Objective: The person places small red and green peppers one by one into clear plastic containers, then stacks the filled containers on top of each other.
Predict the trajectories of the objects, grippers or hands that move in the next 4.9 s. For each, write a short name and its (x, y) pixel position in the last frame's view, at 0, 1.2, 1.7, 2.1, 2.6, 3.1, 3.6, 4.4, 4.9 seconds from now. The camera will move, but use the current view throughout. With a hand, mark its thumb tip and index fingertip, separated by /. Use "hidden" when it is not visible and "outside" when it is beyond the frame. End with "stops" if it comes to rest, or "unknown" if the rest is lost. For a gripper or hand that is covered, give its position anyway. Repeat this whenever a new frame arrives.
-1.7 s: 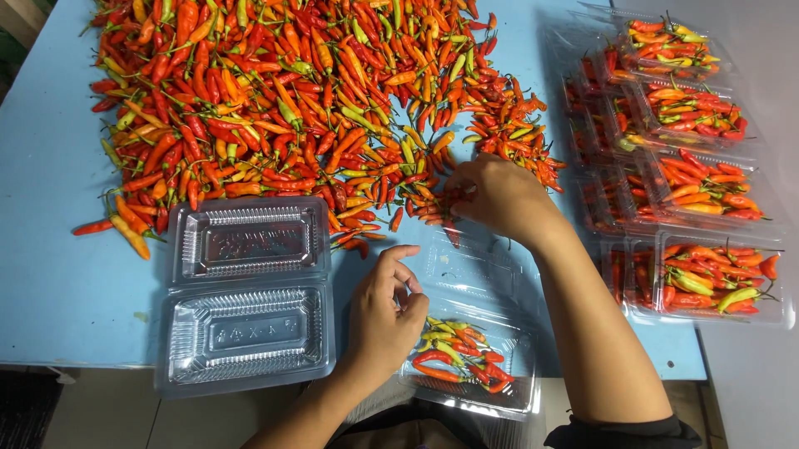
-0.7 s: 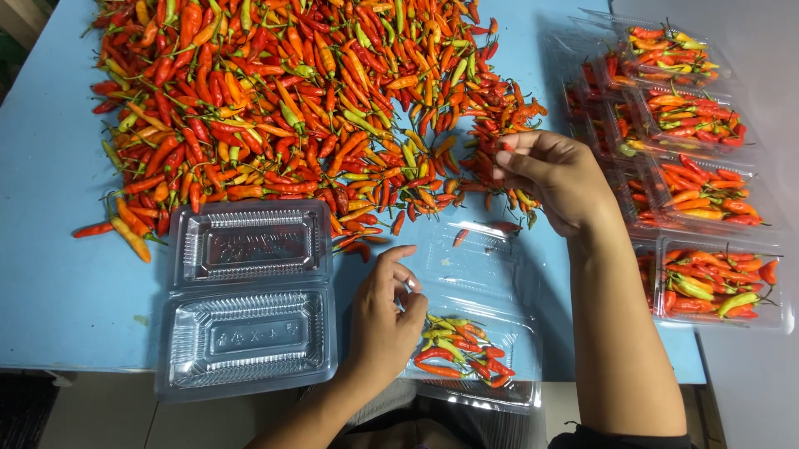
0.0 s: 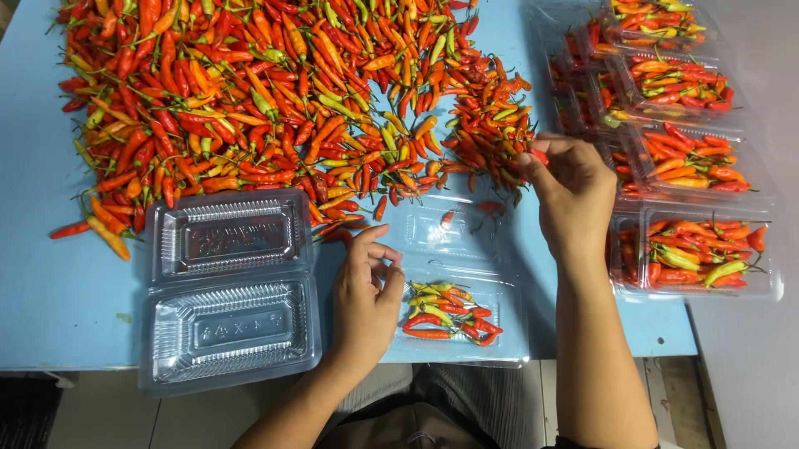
clear plastic clamshell container: (459, 282) (459, 282) (459, 282) (459, 282) (459, 282) (459, 282) (466, 264) (446, 266) (421, 266)
short orange pepper with stem: hidden hidden hidden hidden hidden (488, 215) (480, 282) hidden hidden
left hand: (393, 270)/(388, 234) (395, 268)/(390, 234) (400, 273)/(395, 238) (401, 273)/(395, 238) (403, 273)/(396, 237) (396, 252)/(397, 230) (395, 257)/(394, 231) stops
right hand: (524, 156)/(533, 151) (472, 262)/(476, 252) (402, 179)/(393, 160) (493, 130)/(501, 127) (487, 179)/(483, 158) (499, 204)/(496, 202) (485, 286)/(477, 276) (477, 198)/(471, 191) (434, 159)/(424, 143)

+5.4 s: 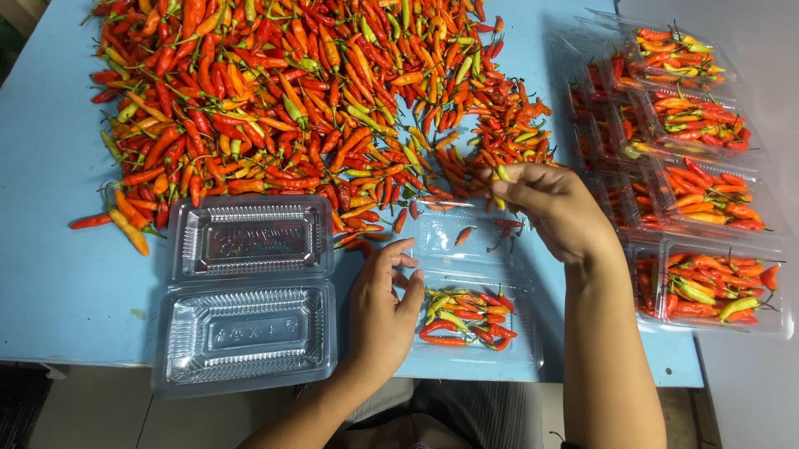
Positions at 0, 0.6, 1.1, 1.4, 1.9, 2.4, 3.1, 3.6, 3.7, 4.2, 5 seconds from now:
small yellow-green pepper: (501, 185) (473, 283) (490, 290) (482, 300) (464, 300) stops
right hand: (499, 191)/(495, 179) (472, 290)/(457, 272) (488, 297)/(486, 288) (483, 310)/(477, 294) (477, 289)/(482, 285) (422, 189)/(419, 180) (445, 163)/(437, 156) (496, 160)/(465, 149) (462, 161)/(449, 146) (458, 143)/(458, 126) (462, 160)/(467, 153)

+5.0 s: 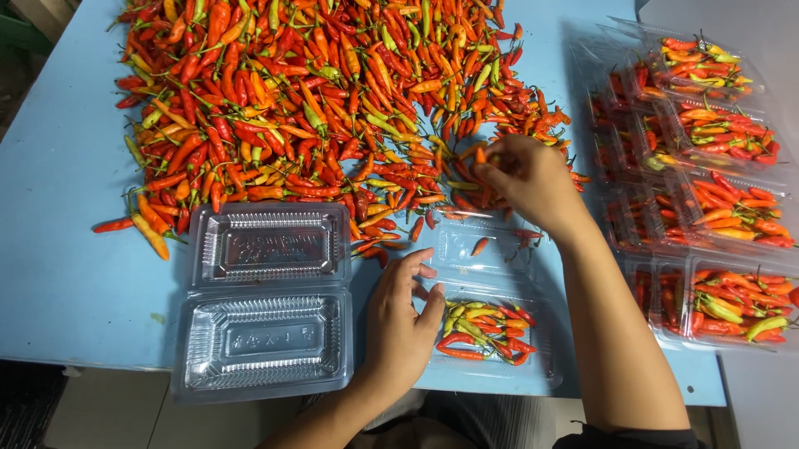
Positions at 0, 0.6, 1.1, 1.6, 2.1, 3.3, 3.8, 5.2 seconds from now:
small orange pepper: (481, 157) (533, 339) (521, 360) stops
small yellow-green pepper: hidden hidden hidden hidden hidden hidden (490, 199) (532, 339)
right hand: (480, 169)/(485, 162) (528, 353)/(517, 338) (514, 345)/(523, 331) (516, 345)/(510, 326) (502, 355)/(502, 343) (472, 196)/(466, 178) (494, 215)/(496, 210) (482, 211)/(474, 202)

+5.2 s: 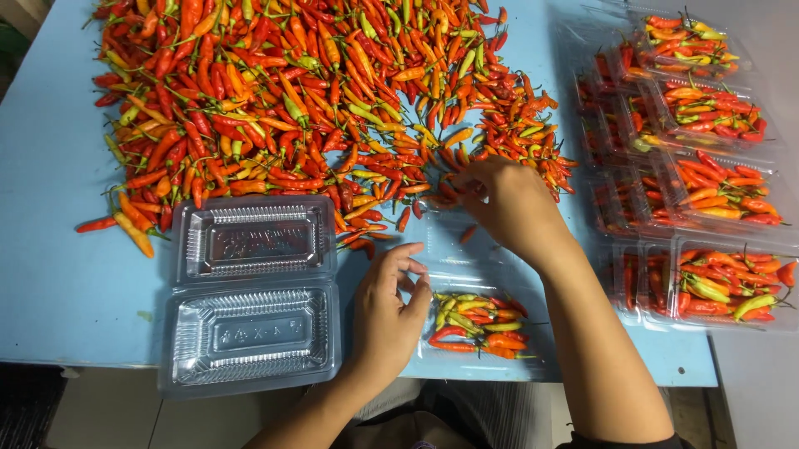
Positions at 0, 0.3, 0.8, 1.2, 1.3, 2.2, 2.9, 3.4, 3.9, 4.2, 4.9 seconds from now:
clear plastic clamshell container: (481, 294) (478, 301) (477, 292) (482, 288) (482, 288) (488, 289) (467, 278) (442, 260) (466, 278) (479, 277) (476, 281)
small red-orange pepper: hidden hidden (501, 164) (541, 169) (545, 178) (502, 304) hidden hidden hidden hidden hidden
slim orange pepper: hidden hidden hidden hidden hidden hidden hidden hidden hidden (511, 169) (465, 272)
left hand: (423, 282)/(421, 250) (427, 291)/(428, 268) (421, 275)/(421, 252) (417, 276)/(419, 249) (417, 276)/(418, 249) (423, 269)/(416, 235) (401, 268)/(406, 245) (383, 261)/(384, 237) (397, 266)/(402, 242) (413, 259)/(411, 227) (406, 263)/(409, 230)
right hand: (466, 199)/(458, 189) (438, 203)/(438, 188) (490, 171)/(510, 171) (530, 174)/(530, 162) (539, 180)/(533, 169) (514, 306)/(506, 293) (547, 246)/(543, 234) (479, 235)/(475, 223) (513, 194)/(513, 188) (522, 177)/(526, 176) (480, 280)/(477, 270)

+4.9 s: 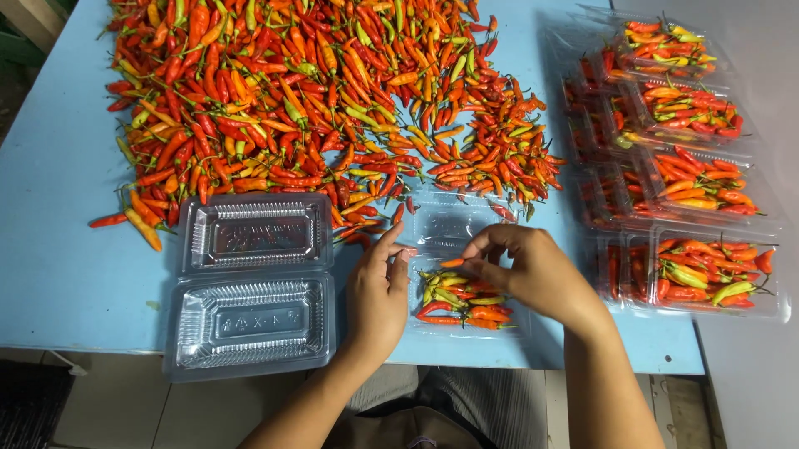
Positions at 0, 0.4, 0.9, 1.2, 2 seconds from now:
slim orange pepper: (453, 263) (424, 278) (424, 290) stops
right hand: (468, 271)/(465, 262) (440, 284)/(439, 277) (469, 192)/(458, 162) (466, 190)/(458, 168) (467, 180)/(477, 169)

